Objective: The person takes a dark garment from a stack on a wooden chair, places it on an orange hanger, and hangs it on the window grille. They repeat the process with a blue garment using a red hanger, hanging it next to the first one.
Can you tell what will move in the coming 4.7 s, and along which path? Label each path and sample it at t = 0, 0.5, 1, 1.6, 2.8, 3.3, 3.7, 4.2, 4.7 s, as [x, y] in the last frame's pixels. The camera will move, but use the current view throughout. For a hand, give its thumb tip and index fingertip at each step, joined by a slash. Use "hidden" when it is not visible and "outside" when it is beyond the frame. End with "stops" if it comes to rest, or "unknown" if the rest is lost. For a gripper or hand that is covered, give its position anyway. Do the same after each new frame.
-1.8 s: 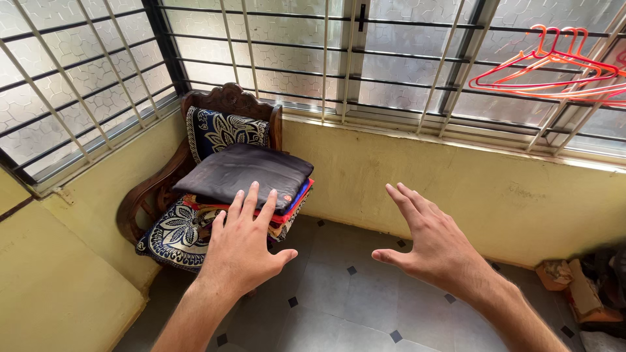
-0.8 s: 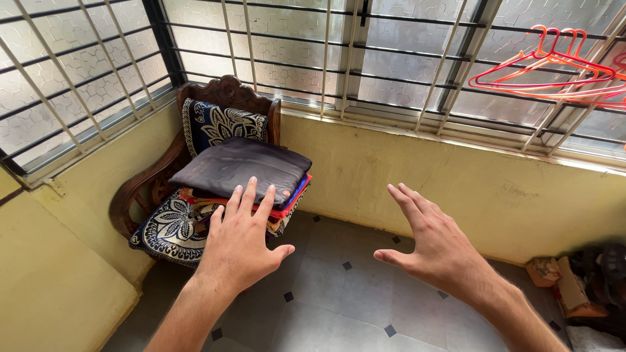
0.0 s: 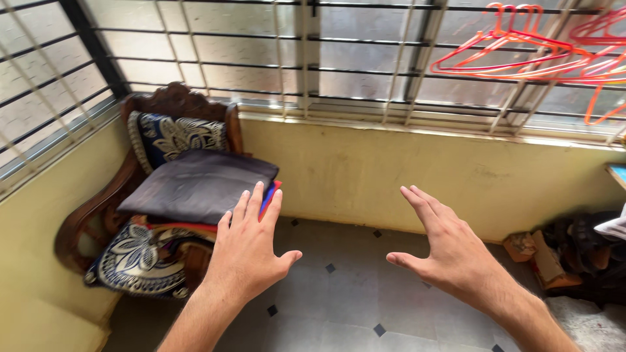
orange plastic hanger: [518, 54] [518, 54] [518, 54] [518, 54] [507, 62] [521, 50] [530, 40] [566, 32] [584, 29]
left hand: [296, 255]/[276, 188] [404, 205]/[379, 147] [442, 152]/[418, 105] [462, 127]/[440, 87] [523, 127]/[498, 91] [518, 131]/[494, 98] [512, 136]/[487, 105] [510, 141]/[484, 109] [517, 134]/[490, 105]
right hand: [388, 259]/[404, 183] [492, 206]/[498, 144] [503, 150]/[505, 99] [514, 125]/[515, 78] [550, 86]/[546, 66] [558, 54]/[559, 45] [583, 28]/[584, 22] [619, 27]/[620, 26] outside

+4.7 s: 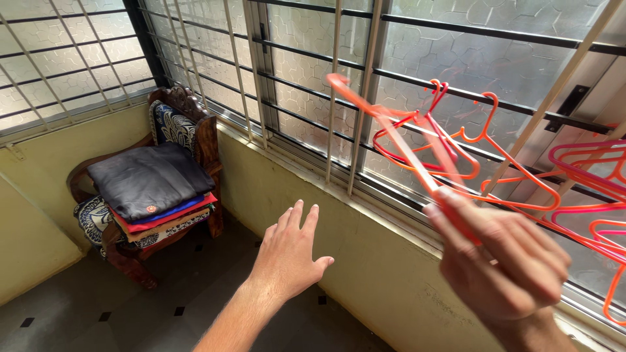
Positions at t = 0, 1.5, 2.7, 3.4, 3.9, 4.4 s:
orange plastic hanger: [406, 145] [119, 219] [102, 171] [88, 151] [92, 145] [111, 128]
left hand: [329, 262]/[312, 204] [84, 246]/[58, 223] [68, 170]/[84, 165] [66, 178]/[59, 160] [74, 177]/[76, 164] [105, 156]/[100, 159]
right hand: [468, 210]/[436, 200] [133, 245]/[156, 238] [117, 189]/[125, 175] [87, 160]/[95, 164] [90, 142]/[87, 136] [111, 132]/[123, 109]

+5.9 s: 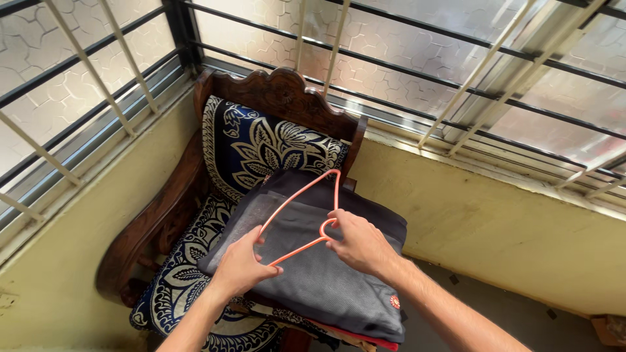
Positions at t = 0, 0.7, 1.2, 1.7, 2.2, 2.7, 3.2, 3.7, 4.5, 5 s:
orange plastic hanger: [303, 217] [295, 217] [283, 212] [280, 203] [284, 204] [273, 242] [235, 246] [208, 243] [199, 244] [192, 255]
left hand: [281, 273]/[266, 230] [240, 242]/[225, 241] [238, 258]/[223, 257] [241, 263]/[227, 268] [225, 262]/[220, 271] [222, 278]/[206, 276] [229, 263]/[228, 260] [219, 295]/[187, 256] [222, 274]/[222, 229] [200, 261]/[196, 239]
right hand: [328, 244]/[330, 218] [325, 231]/[333, 208] [310, 224]/[318, 201] [302, 217]/[313, 198] [308, 218]/[316, 195] [304, 252]/[301, 222] [262, 257]/[259, 227] [233, 258]/[233, 239] [217, 273]/[217, 252] [248, 242]/[261, 226]

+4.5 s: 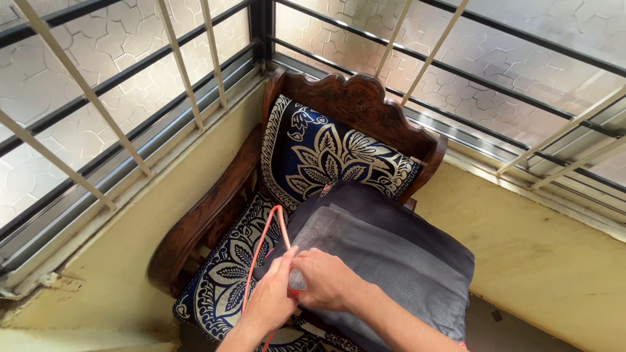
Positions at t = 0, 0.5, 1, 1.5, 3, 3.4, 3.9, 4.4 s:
orange plastic hanger: [272, 259] [261, 267] [360, 244] [388, 248] [426, 259] [390, 271] [459, 305] [448, 270]
left hand: [292, 294]/[295, 244] [269, 276]/[265, 250] [366, 233]/[363, 233] [397, 235]/[380, 214] [336, 296]/[333, 266] [347, 285]/[351, 253] [342, 298]/[346, 255] [368, 308]/[369, 295]
right hand: [293, 297]/[292, 271] [321, 262]/[331, 243] [337, 313]/[348, 250] [383, 302]/[393, 256] [443, 295]/[457, 277] [427, 299]/[423, 262] [504, 339]/[494, 299] [489, 291]/[488, 257]

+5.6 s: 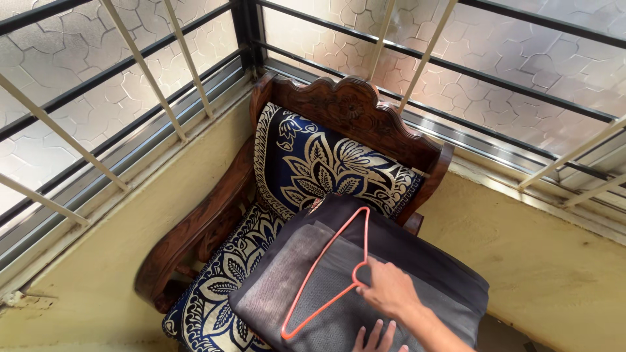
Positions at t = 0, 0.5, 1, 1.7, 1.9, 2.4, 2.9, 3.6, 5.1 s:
orange plastic hanger: [333, 272] [347, 264] [363, 270] [269, 224] [236, 223] [258, 251] [228, 269] [219, 289] [281, 270]
dark grey folded garment: [360, 284] [360, 284] [360, 284] [360, 284] [360, 284] [360, 284] [360, 284] [342, 282] [367, 284]
left hand: [410, 344]/[409, 330] [347, 310]/[339, 280] [346, 286]/[337, 297] [258, 237]/[259, 252] [239, 239]/[239, 259] [243, 259]/[253, 281] [245, 269]/[231, 255] [220, 326]/[209, 296] [288, 284]/[271, 253]
right hand: [360, 291]/[368, 261] [377, 298]/[385, 265] [390, 292]/[406, 279] [380, 346]/[388, 303] [361, 316]/[373, 281] [240, 339]/[246, 296] [240, 325]/[239, 314] [245, 328]/[248, 293] [296, 291]/[296, 279]

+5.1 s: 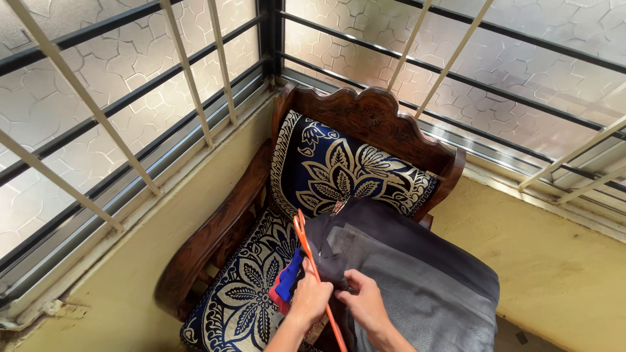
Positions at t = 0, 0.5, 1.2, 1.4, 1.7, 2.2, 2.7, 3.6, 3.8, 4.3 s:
orange plastic hanger: [315, 274] [312, 276] [328, 277] [334, 278] [363, 274] [361, 274] [361, 271] [374, 254] [383, 250] [372, 247]
dark grey folded garment: [409, 282] [405, 278] [407, 283] [402, 282] [394, 280] [390, 279] [393, 269] [397, 257] stops
left hand: [324, 287]/[302, 258] [320, 290]/[319, 278] [347, 303]/[320, 294] [333, 284]/[315, 287] [306, 294]/[307, 283] [307, 274]/[298, 282] [315, 259]/[296, 262] [327, 258]/[318, 242] [324, 258]/[312, 241] [339, 263]/[328, 246]
right hand: [337, 293]/[336, 281] [328, 318]/[315, 305] [331, 256]/[326, 238] [367, 245]/[361, 239] [411, 260]/[402, 258] [388, 296]/[393, 270] [394, 297]/[383, 268] [394, 283]/[394, 249] [402, 278]/[406, 248] [394, 280]/[393, 243]

